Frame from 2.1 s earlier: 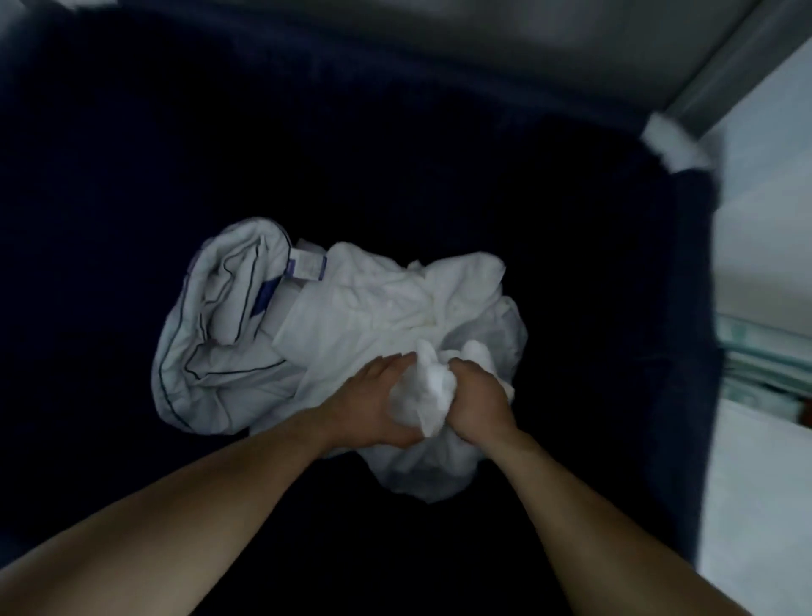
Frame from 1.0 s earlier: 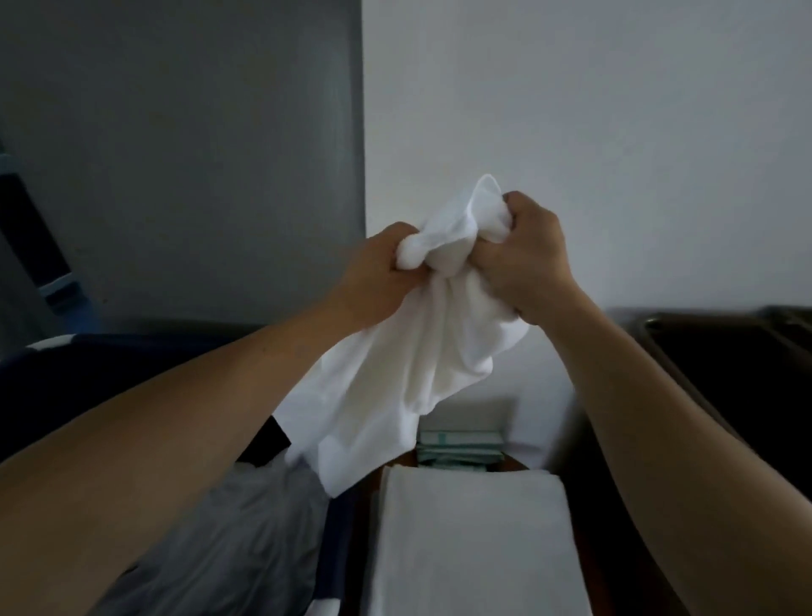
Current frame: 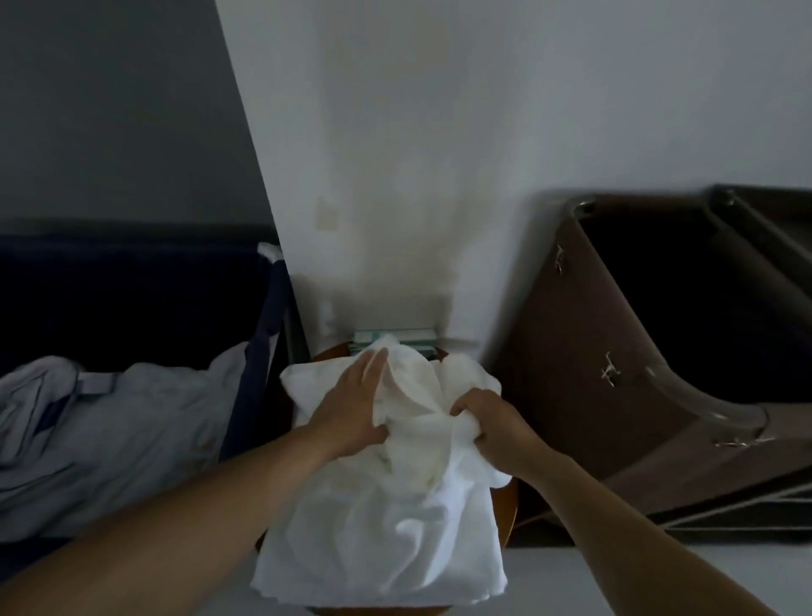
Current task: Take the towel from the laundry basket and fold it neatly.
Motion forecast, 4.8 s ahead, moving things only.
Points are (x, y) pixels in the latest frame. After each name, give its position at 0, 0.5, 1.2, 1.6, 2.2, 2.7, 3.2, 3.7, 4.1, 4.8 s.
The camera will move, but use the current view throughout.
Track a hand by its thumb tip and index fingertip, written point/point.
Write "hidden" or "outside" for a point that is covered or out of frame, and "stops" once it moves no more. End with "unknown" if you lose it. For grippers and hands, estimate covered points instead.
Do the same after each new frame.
white towel: (400, 470) (391, 452) (365, 464) (362, 433) (351, 404) (382, 405) (407, 382) (375, 396) (401, 376) (437, 304)
left hand: (397, 431)/(381, 347) (368, 326)/(339, 336) (399, 416)/(398, 373) (409, 344)/(412, 312) (362, 240)/(345, 255) (453, 226)/(416, 260) (361, 285)/(346, 308) (413, 258)/(404, 276) (379, 172)/(374, 222) (372, 279)/(379, 297)
right hand: (472, 427)/(449, 415) (463, 413)/(451, 393) (446, 355)/(448, 351) (465, 231)/(486, 232) (489, 315)/(492, 301) (459, 246)/(502, 222) (660, 51)/(677, 94) (472, 211)/(491, 227) (484, 131)/(473, 113) outside

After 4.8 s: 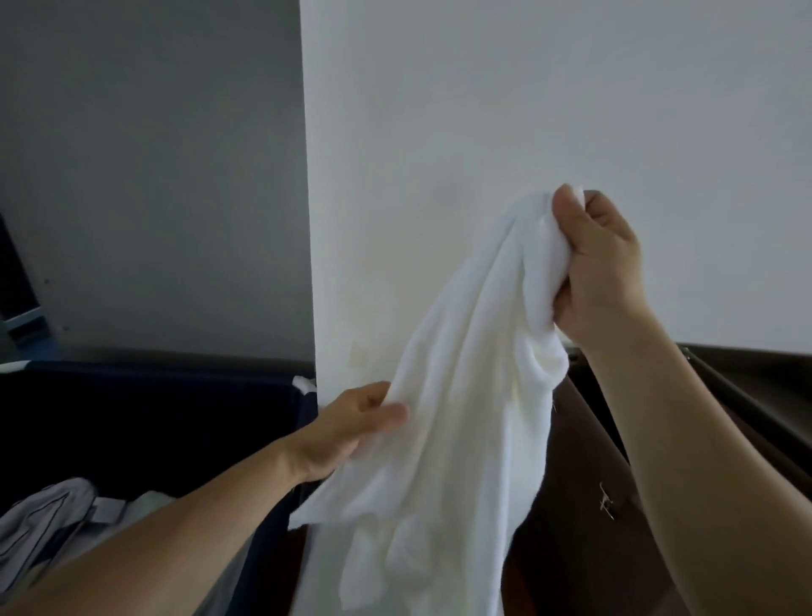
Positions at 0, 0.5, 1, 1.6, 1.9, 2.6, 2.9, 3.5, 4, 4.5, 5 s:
white towel: (457, 419) (419, 502) (432, 439) (376, 496) (419, 453) (414, 481) (420, 500) (413, 542) (410, 530) (375, 463) (372, 360)
left hand: (414, 403)/(413, 418) (404, 360)/(393, 382) (364, 391)/(371, 400) (382, 376)/(375, 383) (343, 385)/(341, 394) (349, 381)/(352, 382) (372, 365)/(380, 384) (400, 394)/(406, 422) (376, 387)/(376, 408) (337, 281)/(350, 295) (268, 86)/(287, 105)
right hand: (554, 191)/(561, 221) (447, 349)/(444, 342) (475, 206)/(481, 227) (397, 372)/(415, 382) (491, 275)/(500, 293) (453, 349)/(462, 363) (462, 347)/(464, 361) (423, 425)/(415, 394) (425, 430)/(405, 415) (371, 372)/(372, 351) (438, 292)/(446, 286)

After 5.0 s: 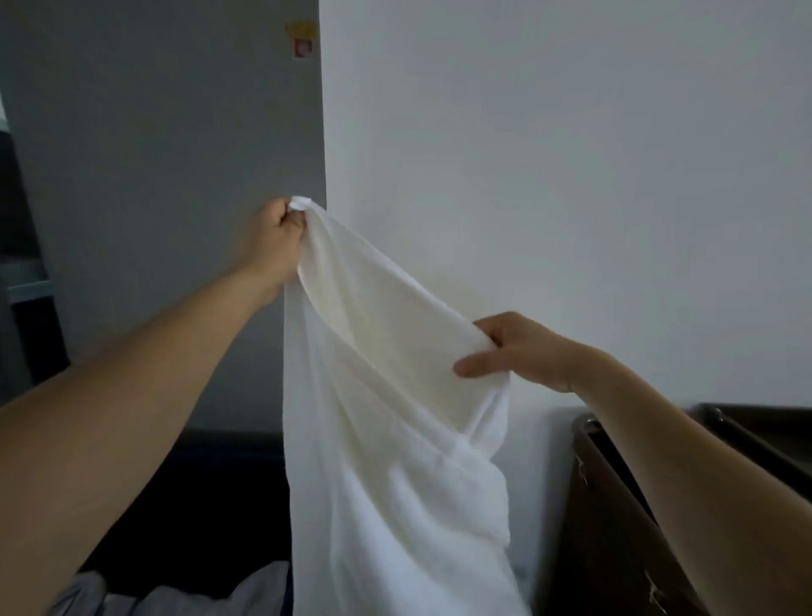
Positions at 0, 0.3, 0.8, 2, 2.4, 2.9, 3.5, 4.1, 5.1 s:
white towel: (393, 445) (418, 468) (411, 483) (421, 491) (424, 503) (422, 501) (414, 512) (425, 582) (426, 589)
left hand: (298, 205)/(314, 218) (331, 229)/(339, 243) (406, 275)/(412, 294) (430, 271)/(435, 273) (438, 292)/(436, 295) (396, 267)/(397, 284) (349, 285)/(351, 299) (438, 437)/(444, 434) (357, 416)/(349, 392)
right hand: (453, 377)/(460, 369) (480, 426)/(487, 416) (452, 421)/(456, 399) (442, 407)/(459, 391) (472, 407)/(479, 434) (500, 491)/(499, 502) (503, 489)/(504, 493) (444, 446)/(445, 455) (503, 461)/(508, 469)

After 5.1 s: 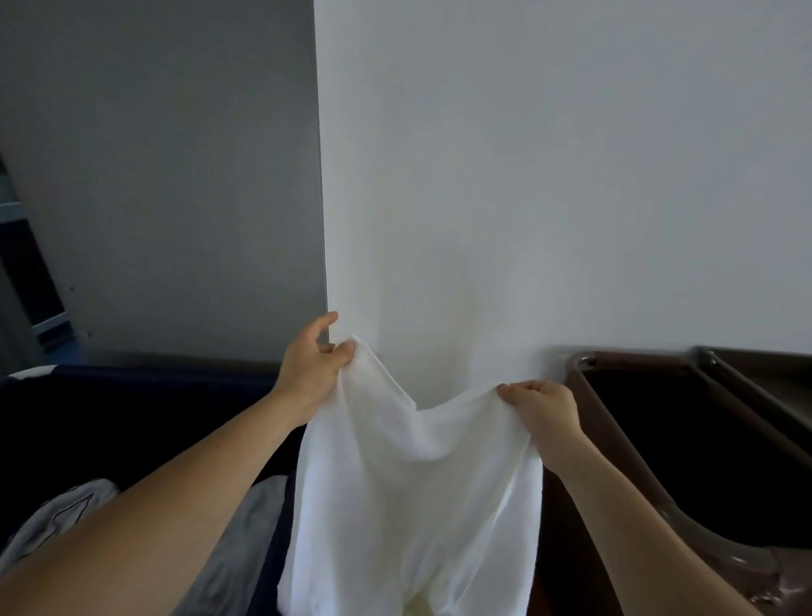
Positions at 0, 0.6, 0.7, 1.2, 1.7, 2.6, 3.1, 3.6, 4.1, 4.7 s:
white towel: (416, 502) (411, 481) (411, 482) (422, 504) (429, 515) (405, 486) (398, 494) (405, 496) (411, 491) (398, 490)
left hand: (352, 342)/(343, 318) (292, 328)/(324, 323) (303, 332)/(333, 332) (387, 351)/(371, 317) (462, 397)/(457, 390) (372, 321)/(362, 334) (331, 334)/(315, 354) (327, 325)/(314, 353) (342, 328)/(325, 350) (328, 328)/(316, 356)
right hand: (498, 391)/(502, 398) (513, 384)/(513, 396) (510, 385)/(511, 398) (483, 379)/(483, 389) (449, 382)/(453, 389) (525, 414)/(530, 432) (544, 458)/(539, 435) (540, 480)/(525, 472) (575, 437)/(591, 441) (553, 466)/(540, 473)

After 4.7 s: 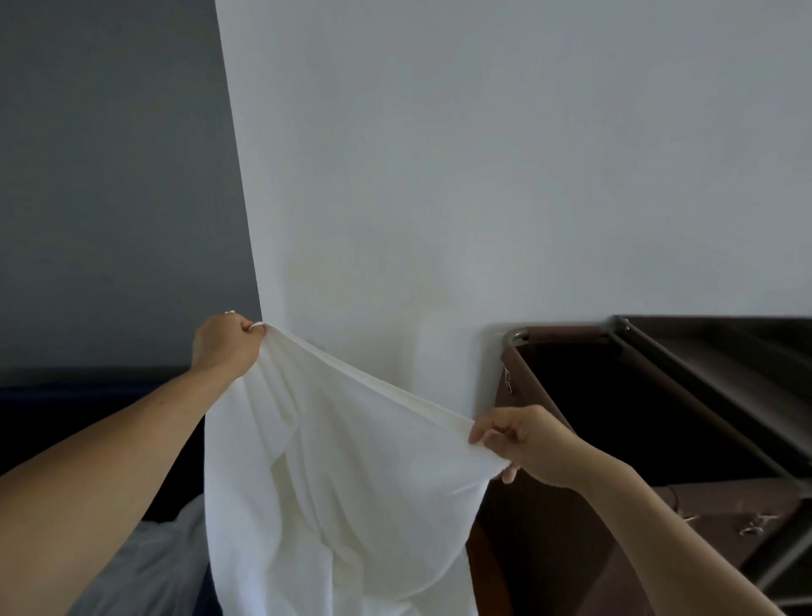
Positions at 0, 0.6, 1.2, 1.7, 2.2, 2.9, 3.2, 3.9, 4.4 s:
white towel: (336, 483) (350, 477) (365, 508) (385, 544) (391, 543) (342, 509) (323, 476) (357, 308) (360, 329)
left hand: (255, 324)/(243, 354) (257, 324)/(243, 349) (360, 377)/(347, 367) (394, 409)/(396, 414) (402, 427)/(391, 432) (311, 344)/(310, 329) (261, 303)/(264, 291) (126, 107)/(140, 108) (144, 128)/(166, 131)
right hand: (485, 440)/(472, 447) (517, 402)/(514, 406) (438, 403)/(434, 396) (422, 416)/(411, 401) (420, 418)/(399, 373) (424, 510)/(419, 473) (428, 463)/(430, 466) (471, 90)/(498, 88) (485, 68)/(497, 40)

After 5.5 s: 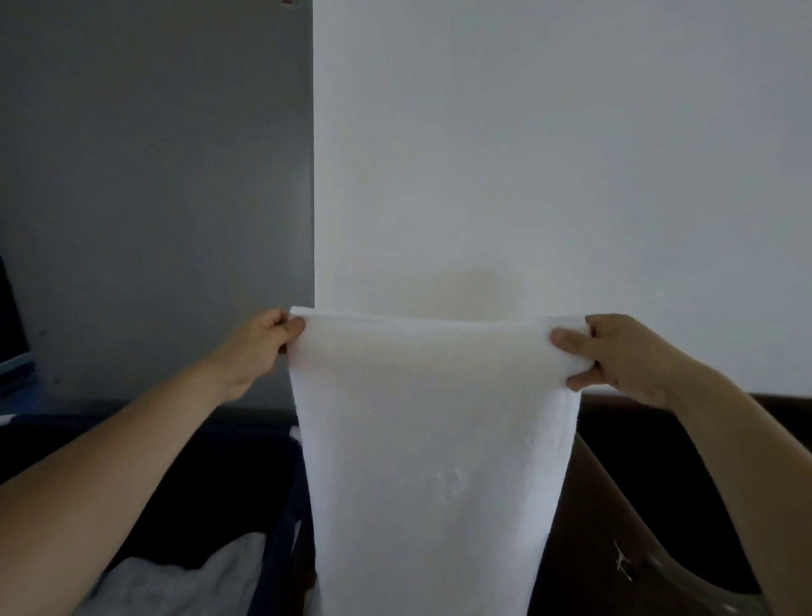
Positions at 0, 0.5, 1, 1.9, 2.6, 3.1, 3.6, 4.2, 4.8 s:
white towel: (431, 470) (439, 480) (463, 311) outside outside outside outside outside outside
left hand: (302, 318)/(309, 330) (331, 324)/(332, 327) (304, 151)/(311, 158) outside (323, 614)/outside (330, 548)/(325, 552) outside outside outside
right hand: (551, 338)/(548, 343) (528, 354)/(528, 350) (594, 196)/(594, 200) outside outside (494, 582)/(495, 590) outside outside outside

